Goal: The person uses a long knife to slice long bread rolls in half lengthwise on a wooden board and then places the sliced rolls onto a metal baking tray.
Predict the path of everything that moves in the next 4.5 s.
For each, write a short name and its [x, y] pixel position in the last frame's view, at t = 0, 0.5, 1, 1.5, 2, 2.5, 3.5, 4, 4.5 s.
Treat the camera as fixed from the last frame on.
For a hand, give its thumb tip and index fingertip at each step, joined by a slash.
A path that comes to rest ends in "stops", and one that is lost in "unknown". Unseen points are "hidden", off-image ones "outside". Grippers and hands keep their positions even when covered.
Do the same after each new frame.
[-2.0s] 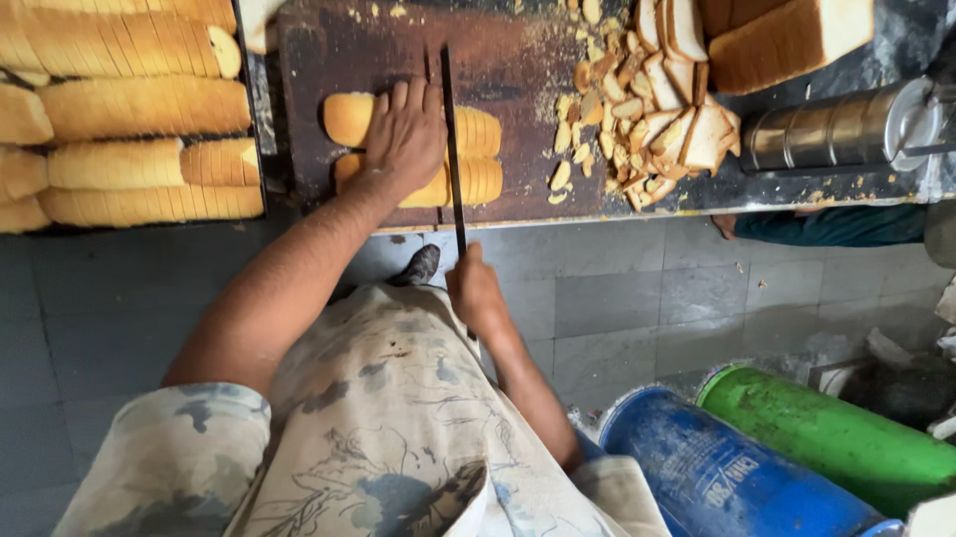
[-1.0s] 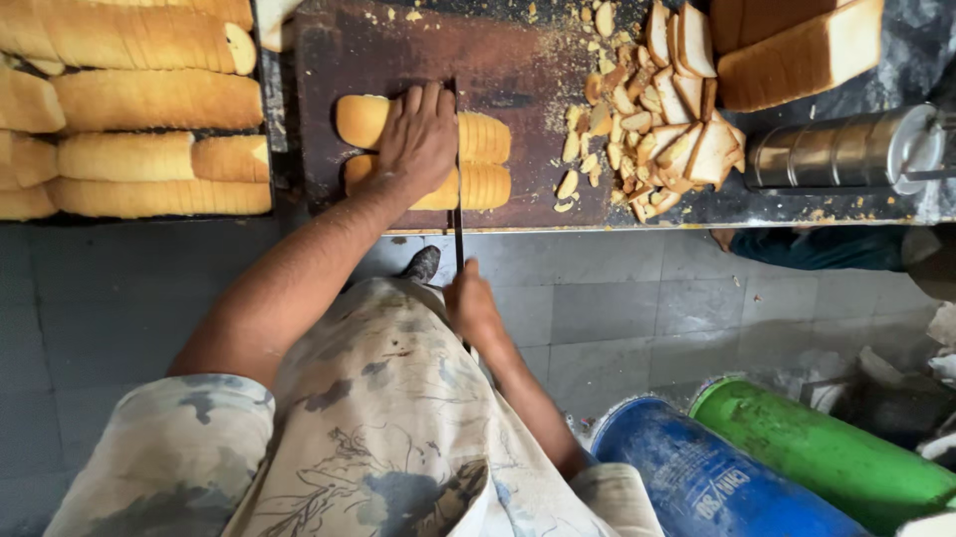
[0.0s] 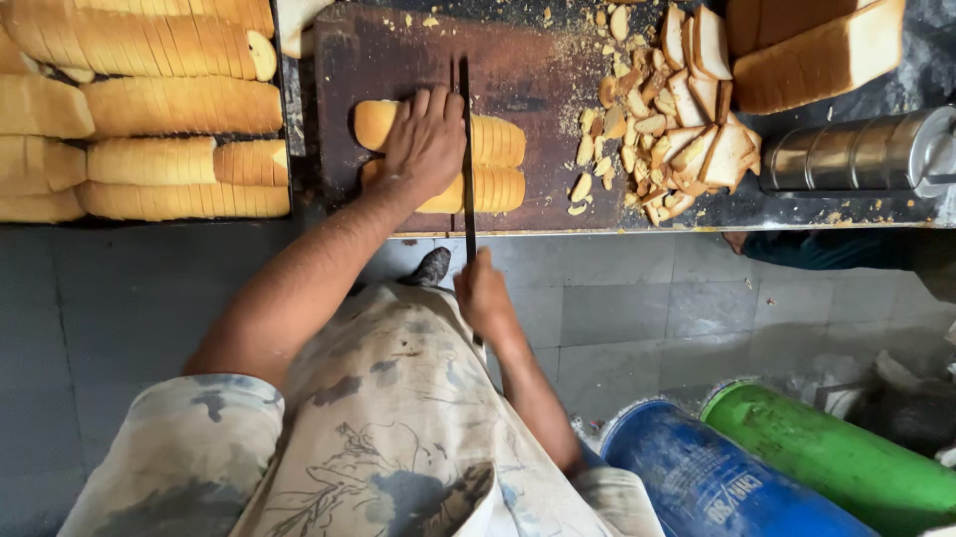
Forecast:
long dark-bladed knife: [469, 198] [464, 226] [469, 163] [469, 158] [465, 171] [480, 160] [462, 163] [467, 156] [464, 204]
right hand: [457, 272]/[474, 261] [463, 300]/[473, 291] [460, 244]/[475, 238] [457, 233]/[468, 230] [455, 255]/[470, 247] [471, 241]/[485, 234] [454, 246]/[465, 232] [464, 231]/[473, 221] [457, 280]/[470, 272]

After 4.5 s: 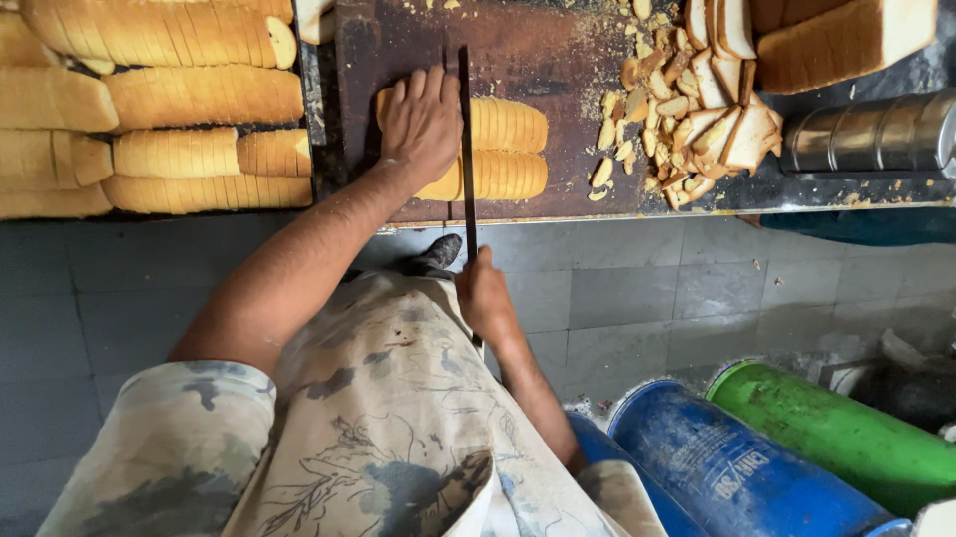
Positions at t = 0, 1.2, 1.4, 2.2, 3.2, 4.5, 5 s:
long dark-bladed knife: [469, 194] [474, 148] [462, 151] [457, 156] [457, 188] [460, 156] [450, 151]
right hand: [461, 271]/[475, 263] [467, 233]/[479, 226] [458, 232]/[471, 227] [447, 240]/[460, 225] [450, 266]/[464, 260] [455, 236]/[468, 231] [438, 231]/[449, 226]

